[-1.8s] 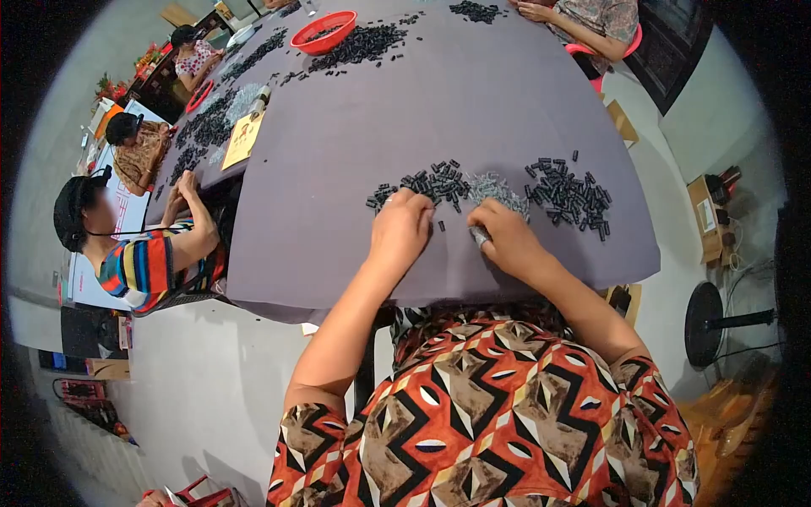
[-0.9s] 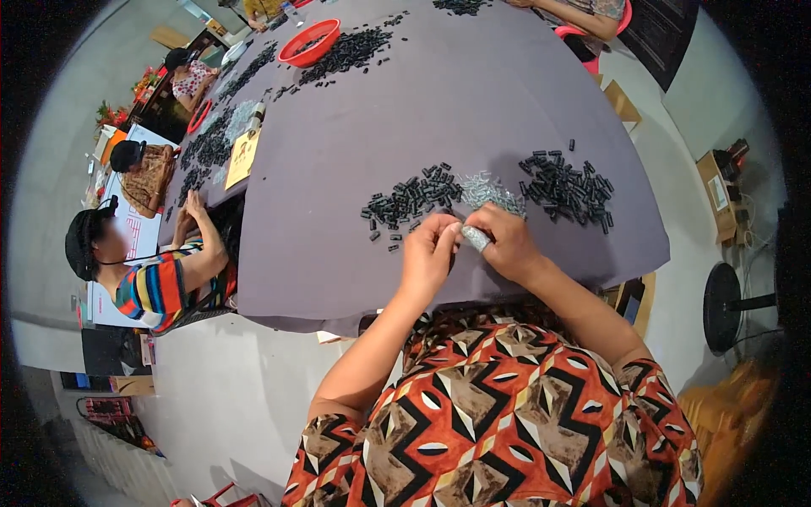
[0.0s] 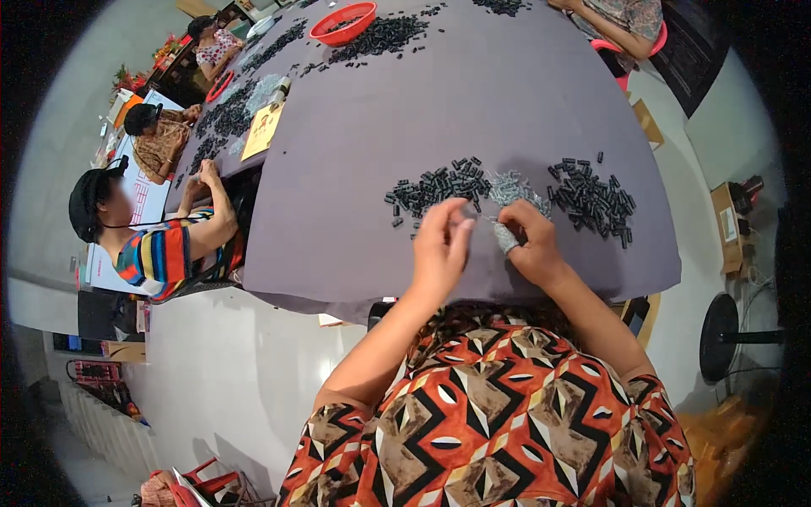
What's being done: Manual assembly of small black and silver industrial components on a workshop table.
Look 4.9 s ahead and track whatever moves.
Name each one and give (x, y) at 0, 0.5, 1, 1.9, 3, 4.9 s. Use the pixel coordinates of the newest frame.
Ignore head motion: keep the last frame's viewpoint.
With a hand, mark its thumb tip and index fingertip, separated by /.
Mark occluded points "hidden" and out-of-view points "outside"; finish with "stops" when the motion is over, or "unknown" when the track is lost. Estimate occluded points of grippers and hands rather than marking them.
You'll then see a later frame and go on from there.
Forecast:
small black plastic sleeve: hidden hidden (393, 217) (465, 261) (468, 256) (432, 246)
left hand: (466, 223)/(462, 208) (400, 226)/(394, 221) (391, 220)/(386, 214) (463, 267)/(468, 258) (459, 253)/(466, 245) (425, 246)/(438, 255)
right hand: (503, 230)/(507, 221) (499, 232)/(504, 224) (501, 233)/(505, 225) (486, 272)/(485, 255) (483, 268)/(485, 255) (477, 227)/(467, 218)

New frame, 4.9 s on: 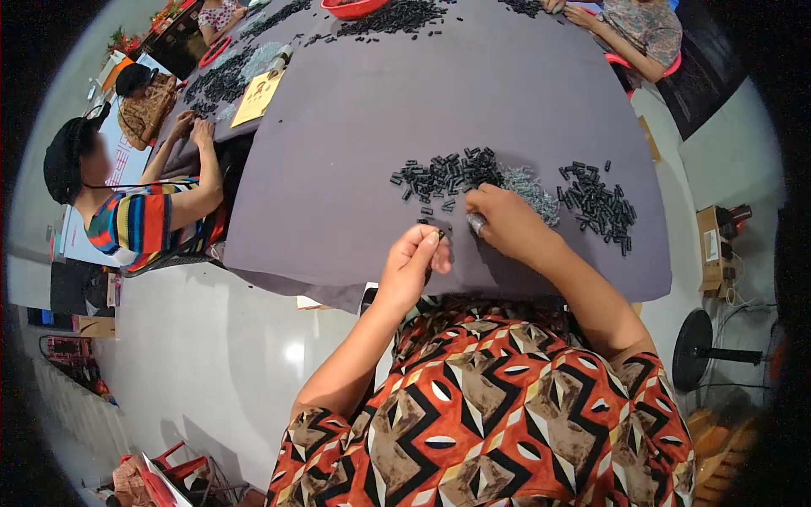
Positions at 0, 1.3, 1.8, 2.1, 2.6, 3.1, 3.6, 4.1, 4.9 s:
small black plastic sleeve: (440, 233) (474, 231) (469, 235) (474, 258) (478, 242) (481, 251) (478, 249) (473, 247) (469, 249)
left hand: (433, 233)/(444, 243) (472, 236)/(475, 247) (467, 239)/(469, 249) (474, 246)/(481, 262) (468, 244)/(477, 248) (471, 248)/(477, 249) (470, 246)/(477, 248) (466, 244)/(473, 248) (460, 241)/(472, 245)
right hand: (484, 219)/(475, 209) (488, 235)/(478, 228) (482, 238)/(484, 235) (489, 255)/(488, 249) (486, 262)/(484, 231) (480, 262)/(487, 240) (481, 262)/(486, 245) (468, 263)/(479, 248) (472, 263)/(476, 249)

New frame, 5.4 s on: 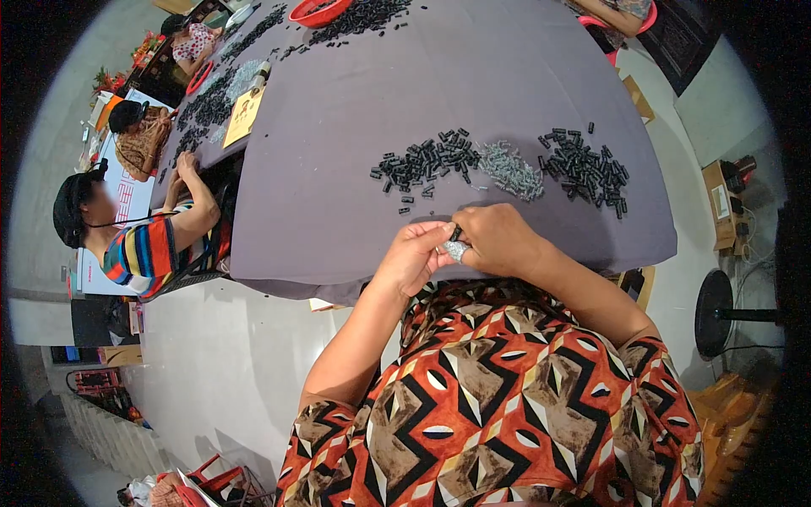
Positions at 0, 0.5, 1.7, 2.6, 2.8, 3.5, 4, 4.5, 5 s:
small black plastic sleeve: hidden hidden (408, 201) (455, 232) (451, 229) (452, 224) (453, 225) (453, 229) (452, 236)
left hand: (447, 224)/(459, 229) (406, 213)/(406, 206) (402, 203)/(398, 196) (453, 239)/(455, 226) (453, 237)/(455, 225) (442, 219)/(451, 225) (442, 219)/(454, 228) (443, 219)/(454, 233) (444, 229)/(458, 239)
right hand: (458, 246)/(464, 232) (544, 167)/(549, 158) (498, 205)/(492, 192) (469, 230)/(466, 217) (468, 233)/(465, 220) (471, 230)/(466, 217) (473, 227)/(464, 217) (467, 232)/(465, 221) (467, 241)/(463, 229)

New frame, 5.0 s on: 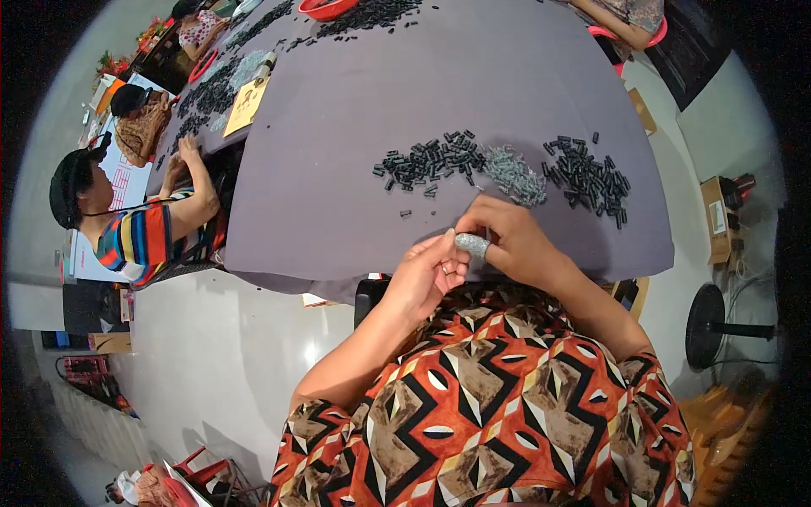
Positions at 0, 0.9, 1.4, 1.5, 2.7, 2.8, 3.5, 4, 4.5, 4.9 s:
small black plastic sleeve: (454, 237) (397, 231) (447, 226) (456, 225) (498, 230) (496, 230) (486, 226) (483, 236) stops
left hand: (446, 230)/(459, 241) (387, 231)/(403, 228) (439, 225)/(455, 232) (446, 226)/(460, 233) (491, 232)/(498, 243) (494, 235)/(500, 244) (481, 224)/(493, 229) (479, 229)/(489, 232) (472, 229)/(484, 233) (471, 230)/(479, 233)
right hand: (469, 243)/(466, 231) (421, 218)/(408, 211) (462, 222)/(457, 220) (469, 224)/(464, 221) (510, 213)/(508, 203) (506, 225)/(509, 216) (498, 228)/(510, 216) (478, 247)/(492, 227) (473, 250)/(489, 229) (473, 245)/(484, 231)

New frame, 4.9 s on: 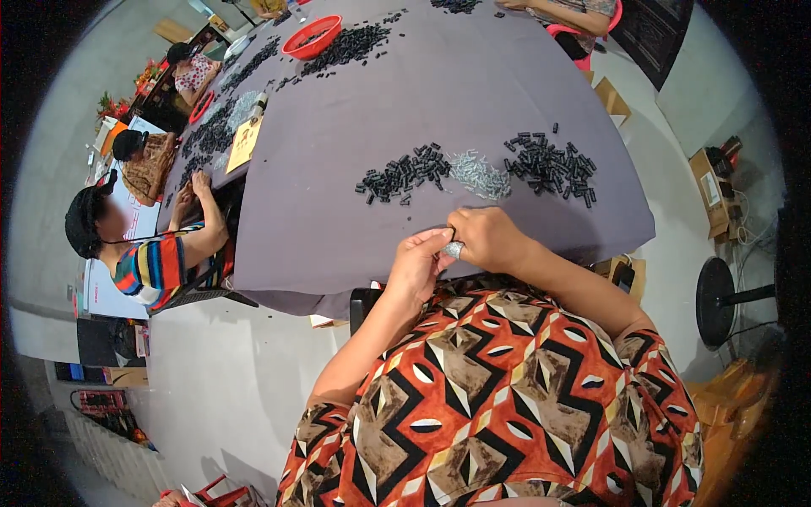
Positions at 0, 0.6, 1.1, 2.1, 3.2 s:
pile of black plastic sleeves: (404, 174) (404, 174) (413, 171) (403, 192) (400, 191)
left hand: (446, 231)/(454, 233) (396, 204)/(386, 193) (397, 177)/(372, 162) (366, 170)/(359, 163) (322, 88)/(299, 88)
right hand: (450, 244)/(458, 230) (510, 174)/(511, 158) (460, 158)/(447, 135) (411, 161)/(409, 145) (400, 47)/(409, 33)

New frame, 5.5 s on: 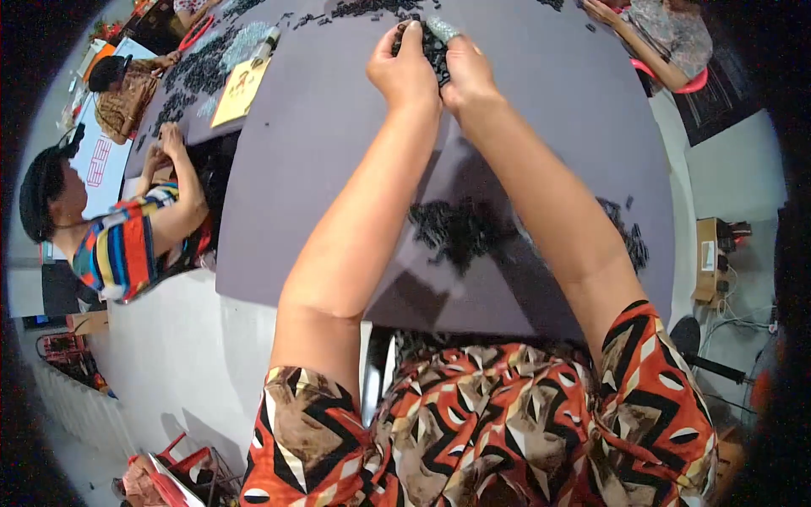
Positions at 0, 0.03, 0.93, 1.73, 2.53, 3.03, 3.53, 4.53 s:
handful of black plastic sleeves: (430, 53) (430, 67) (445, 165) (438, 169) hidden hidden hidden hidden
left hand: (414, 22)/(418, 24) (414, 32)/(416, 33) (430, 137)/(428, 135) (388, 174)/(369, 157) (417, 180)/(398, 159) (407, 181)/(391, 162) (417, 183)/(403, 168) (419, 198)/(414, 182)
right hand: (441, 34)/(433, 24) (442, 44)/(435, 32) (446, 133)/(441, 128) (507, 133)/(489, 126) (537, 262)/(530, 249) (522, 260)/(507, 244) (508, 224)/(493, 206) (485, 197)/(473, 183)

